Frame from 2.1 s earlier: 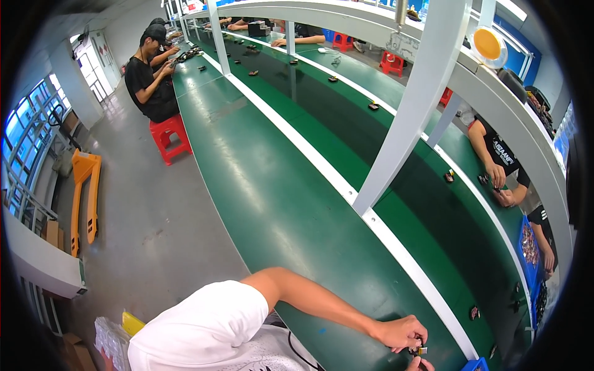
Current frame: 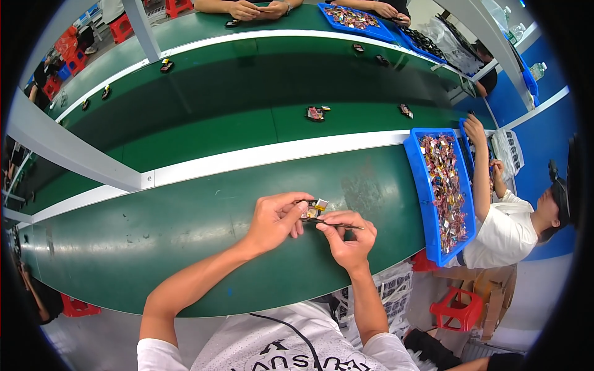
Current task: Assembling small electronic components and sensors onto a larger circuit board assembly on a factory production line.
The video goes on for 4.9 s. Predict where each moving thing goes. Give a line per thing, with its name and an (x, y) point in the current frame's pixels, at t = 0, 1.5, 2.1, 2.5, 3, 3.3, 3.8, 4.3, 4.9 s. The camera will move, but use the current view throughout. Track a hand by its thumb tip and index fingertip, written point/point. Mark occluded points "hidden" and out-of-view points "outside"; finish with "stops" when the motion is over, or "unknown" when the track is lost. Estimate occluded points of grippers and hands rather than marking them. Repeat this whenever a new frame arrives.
black tweezers: (342, 225) (331, 227) (336, 216) (331, 217) (330, 218) (340, 210) (334, 214) stops
small black circuit module with battery: (315, 210) (318, 214) (257, 138) (231, 92) (185, 125) stops
small black circuit module with battery: (316, 113) (316, 113) (316, 113) (316, 113) (292, 128) (312, 213) (296, 218) stops
left hand: (304, 204)/(312, 200) (303, 205)/(307, 197) (246, 131)/(247, 124) (242, 99)/(235, 92) (259, 113)/(253, 117) (281, 187)/(277, 186) (293, 203)/(288, 202) (296, 209)/(291, 205) (298, 213)/(294, 207)
right hand: (320, 223)/(329, 220) (315, 222)/(321, 224) (325, 215)/(336, 214) (321, 215)/(328, 214) (320, 215)/(328, 215) (324, 211)/(332, 211) (320, 214)/(328, 210) stops

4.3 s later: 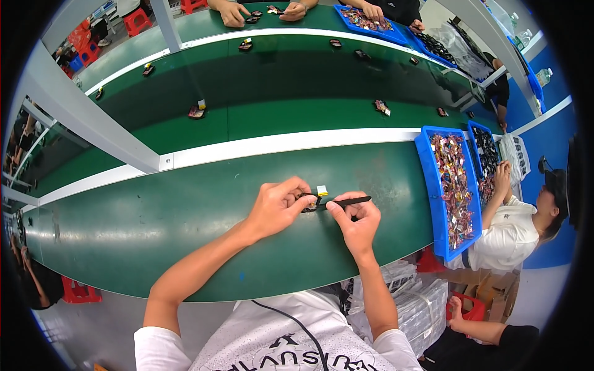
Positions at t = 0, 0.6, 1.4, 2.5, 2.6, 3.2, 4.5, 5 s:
black tweezers: (345, 202) (346, 201) (349, 208) (341, 213) (341, 214) (341, 215) (332, 228) (340, 212)
small black circuit module with battery: (313, 200) (316, 202) (322, 200) (328, 195) (329, 196) (329, 187) (330, 187) (324, 174)
left hand: (309, 199)/(305, 194) (311, 202)/(307, 196) (305, 192)/(311, 189) (306, 190)/(312, 188) (306, 191)/(312, 189) (304, 188)/(311, 188) (312, 196)/(314, 189) (298, 171)/(299, 166)
right hand: (330, 204)/(337, 200) (330, 203)/(336, 200) (328, 207)/(335, 205) (323, 210)/(330, 208) (322, 211)/(329, 209) (322, 212)/(331, 207) (320, 214)/(321, 216) (328, 208)/(334, 208)

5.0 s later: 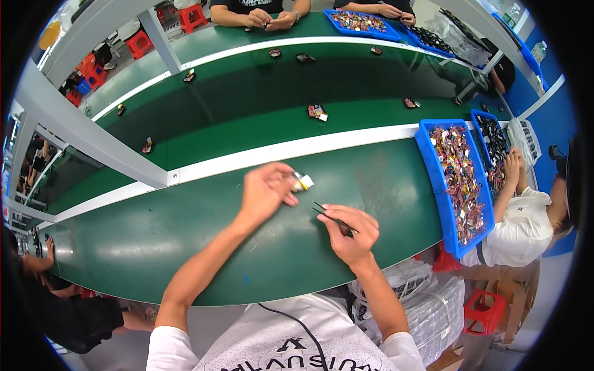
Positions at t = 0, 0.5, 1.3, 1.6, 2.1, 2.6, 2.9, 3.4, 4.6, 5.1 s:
black tweezers: (334, 218) (336, 222) (336, 218) (335, 181) (330, 189) (329, 188) (329, 186) (331, 186) (329, 197) (332, 195)
small black circuit module with battery: (300, 183) (228, 102) (186, 128) stops
small black circuit module with battery: (316, 112) (316, 112) (289, 160) (291, 192) (286, 190) stops
left hand: (292, 180)/(293, 174) (236, 104)/(234, 100) (290, 147)/(290, 151) (294, 177)/(297, 179) (294, 182)/(296, 182) stops
right hand: (322, 215)/(326, 214) (325, 217)/(332, 215) (327, 219)/(335, 214) (322, 186)/(329, 179) (315, 193)/(321, 188) (314, 192)/(319, 187) (317, 191)/(321, 186) (316, 191)/(320, 185) (311, 198)/(317, 195) (314, 197)/(319, 194)

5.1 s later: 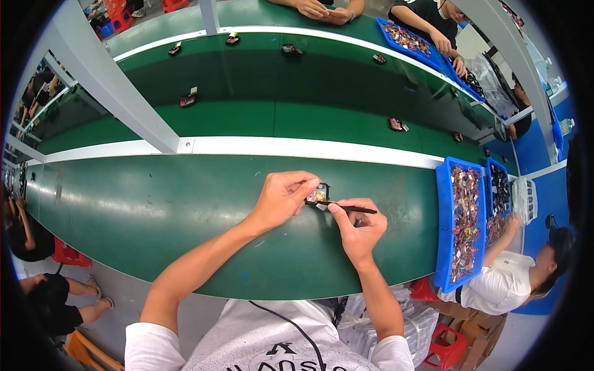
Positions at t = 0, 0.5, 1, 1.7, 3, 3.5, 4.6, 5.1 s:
black tweezers: (352, 208) (351, 207) (353, 206) (355, 207) (353, 209) (352, 208) (341, 220) (338, 220)
right hand: (333, 205)/(339, 204) (332, 204)/(339, 202) (334, 205)/(342, 202) (335, 205)/(342, 202) (334, 205)/(342, 204) (334, 205)/(341, 203) (325, 212)/(330, 213) (323, 212)/(327, 214)

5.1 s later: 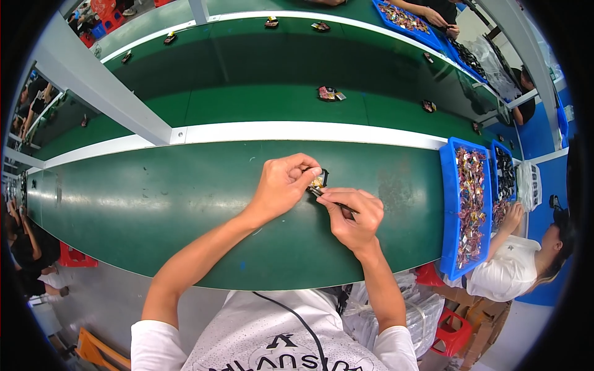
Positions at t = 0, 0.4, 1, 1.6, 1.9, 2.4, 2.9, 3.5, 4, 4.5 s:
black tweezers: (340, 205) (338, 207) (336, 205) (339, 199) (334, 200) (342, 194) (359, 171) stops
small black circuit module with battery: (317, 183) (335, 196) (343, 207) (199, 119) (150, 89) stops
small black circuit module with battery: (329, 94) (329, 94) (329, 94) (329, 94) (329, 94) (311, 121) (327, 176) (321, 169) stops
left hand: (317, 170)/(317, 168) (316, 181)/(319, 172) (309, 172)/(310, 164) (228, 77)/(213, 64) (285, 85)/(275, 87) (300, 105)/(295, 107) (315, 164)/(316, 160) (313, 163)/(315, 159) (315, 165)/(317, 161) (315, 164)/(318, 162)
right hand: (324, 197)/(328, 199) (325, 197)/(327, 199) (322, 197)/(327, 200) (329, 194)/(337, 193) (323, 197)/(331, 196) (332, 193)/(340, 191) (338, 171)/(345, 169) stops

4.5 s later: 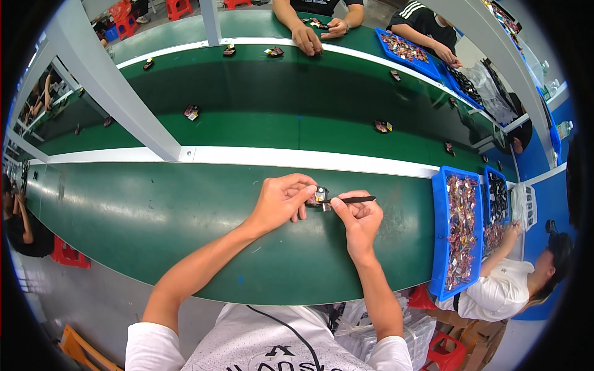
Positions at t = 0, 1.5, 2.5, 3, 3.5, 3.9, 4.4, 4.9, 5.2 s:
black tweezers: (354, 199) (345, 207) (329, 220) (339, 200) (326, 213) (319, 211) (355, 194) (352, 199) (350, 199)
small black circuit module with battery: (318, 198) (315, 196) (309, 196) (264, 114) (242, 113) stops
small black circuit module with battery: (382, 126) (382, 126) (382, 126) (382, 126) (382, 126) (390, 129) (377, 220) (349, 209) (347, 205)
left hand: (312, 190)/(315, 188) (307, 185)/(312, 185) (309, 195)/(310, 189) (266, 112)/(261, 110) (324, 112)/(320, 111) (323, 117)/(314, 116) (315, 182)/(313, 181) stops
right hand: (336, 200)/(341, 196) (328, 204)/(334, 201) (317, 212)/(319, 214) (330, 198)/(338, 196) (316, 210)/(322, 209) (312, 211)/(320, 214) (340, 193)/(345, 190) (335, 197)/(340, 196) (335, 197)/(340, 196)

